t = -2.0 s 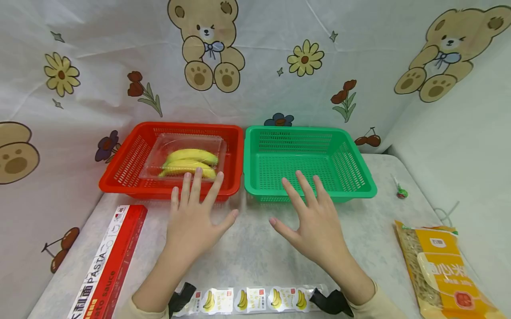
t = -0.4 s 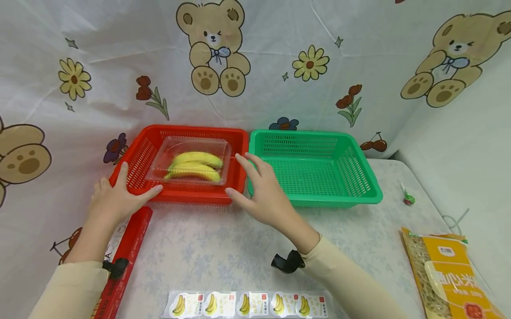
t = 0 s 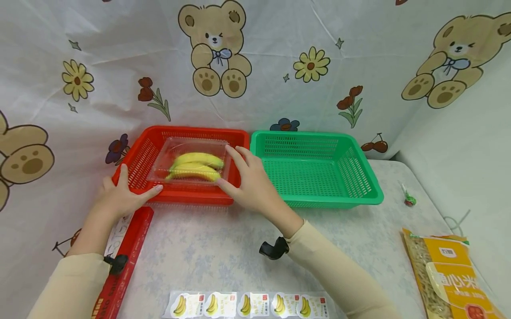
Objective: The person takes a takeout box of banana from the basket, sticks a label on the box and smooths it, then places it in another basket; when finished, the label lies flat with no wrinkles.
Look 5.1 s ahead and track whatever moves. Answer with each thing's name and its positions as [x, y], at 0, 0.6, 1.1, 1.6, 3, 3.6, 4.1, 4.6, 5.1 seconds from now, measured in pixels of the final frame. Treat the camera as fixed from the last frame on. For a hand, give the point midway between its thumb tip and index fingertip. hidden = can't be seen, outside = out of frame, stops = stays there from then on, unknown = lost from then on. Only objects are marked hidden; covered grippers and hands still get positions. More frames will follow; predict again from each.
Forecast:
clear plastic box of bananas: [192, 162] [192, 162] [190, 161] [190, 161] [188, 162] [187, 162] [187, 161] [186, 160] [187, 153]
right hand: [223, 163] [210, 153] [207, 151] [210, 151] stops

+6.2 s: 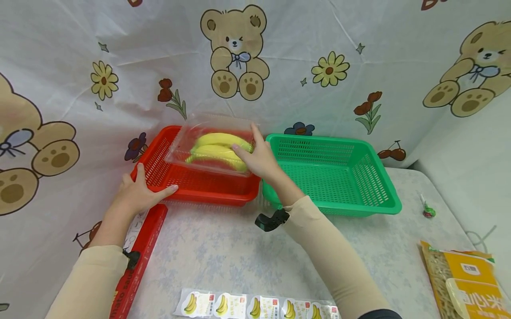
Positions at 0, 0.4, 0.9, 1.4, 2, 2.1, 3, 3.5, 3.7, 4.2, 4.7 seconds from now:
clear plastic box of bananas: [214, 146] [224, 147] [239, 147] [252, 152] [260, 157] [261, 158] [274, 167] [276, 176] [277, 183] [279, 208] [278, 234]
left hand: [157, 175] [158, 175] [159, 161] [208, 147] [231, 149] [233, 149] [244, 156] [246, 167] [245, 175] [246, 201] [245, 229]
right hand: [244, 132] [257, 132] [275, 133] [288, 139] [298, 146] [299, 146] [312, 155] [318, 175] [319, 186] [323, 213] [322, 240]

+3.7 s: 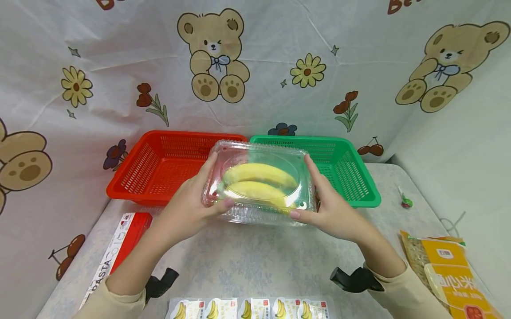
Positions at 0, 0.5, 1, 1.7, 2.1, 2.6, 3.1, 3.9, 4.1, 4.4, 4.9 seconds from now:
clear plastic box of bananas: [259, 183] [263, 207] [263, 233] [259, 250] [258, 247] [257, 246] [258, 243] stops
left hand: [228, 177] [230, 203] [231, 231] [231, 247] [230, 246] [230, 244] [233, 241] [234, 239] [239, 240] [268, 262] [315, 308]
right hand: [302, 183] [306, 210] [307, 236] [301, 251] [296, 248] [294, 246] [295, 242] [297, 239] [304, 239] [318, 248] [332, 272]

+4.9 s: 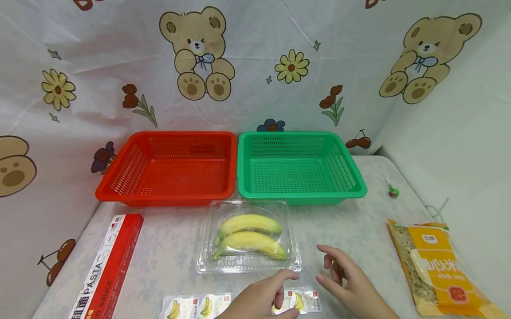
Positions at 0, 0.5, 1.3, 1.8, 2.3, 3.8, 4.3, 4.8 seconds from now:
white banana label sticker: [306, 301] [306, 301] [307, 301] [307, 302] [308, 302] [284, 250] [259, 230] [248, 222]
left hand: [305, 297] [303, 302] [305, 305] [306, 305] [308, 306] [279, 250] [253, 229] [244, 219]
right hand: [321, 262] [319, 292] [318, 300] [317, 300] [318, 302] [296, 250] [268, 229] [257, 220]

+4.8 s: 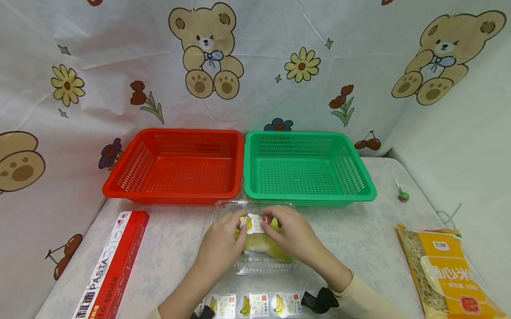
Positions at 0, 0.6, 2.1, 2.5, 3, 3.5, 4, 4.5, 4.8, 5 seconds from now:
left hand: [250, 221] [247, 221] [248, 228] [245, 232] [249, 231] [246, 230] [243, 230] [225, 225] [223, 229] [225, 231]
right hand: [263, 222] [262, 222] [263, 228] [265, 231] [264, 231] [264, 231] [270, 232] [311, 213] [343, 193] [355, 186]

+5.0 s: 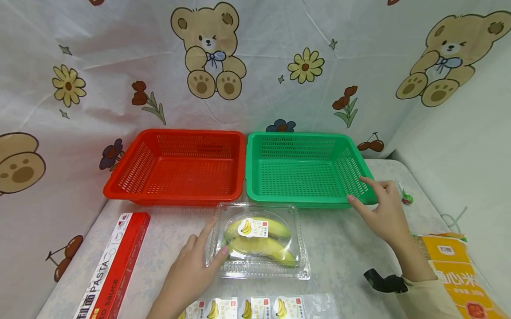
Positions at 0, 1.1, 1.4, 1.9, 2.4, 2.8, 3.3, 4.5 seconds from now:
clear plastic box of bananas: [258, 240] [258, 240] [258, 240] [259, 246] [258, 249] [263, 260] [276, 260] [302, 209]
white banana label sticker: [253, 228] [253, 229] [253, 229] [253, 235] [253, 237] [257, 248] [272, 249] [293, 193]
left hand: [226, 234] [229, 238] [228, 237] [226, 243] [224, 249] [225, 256] [234, 255] [256, 200]
right hand: [358, 188] [368, 181] [368, 181] [368, 181] [368, 181] [369, 182] [370, 183] [372, 186]

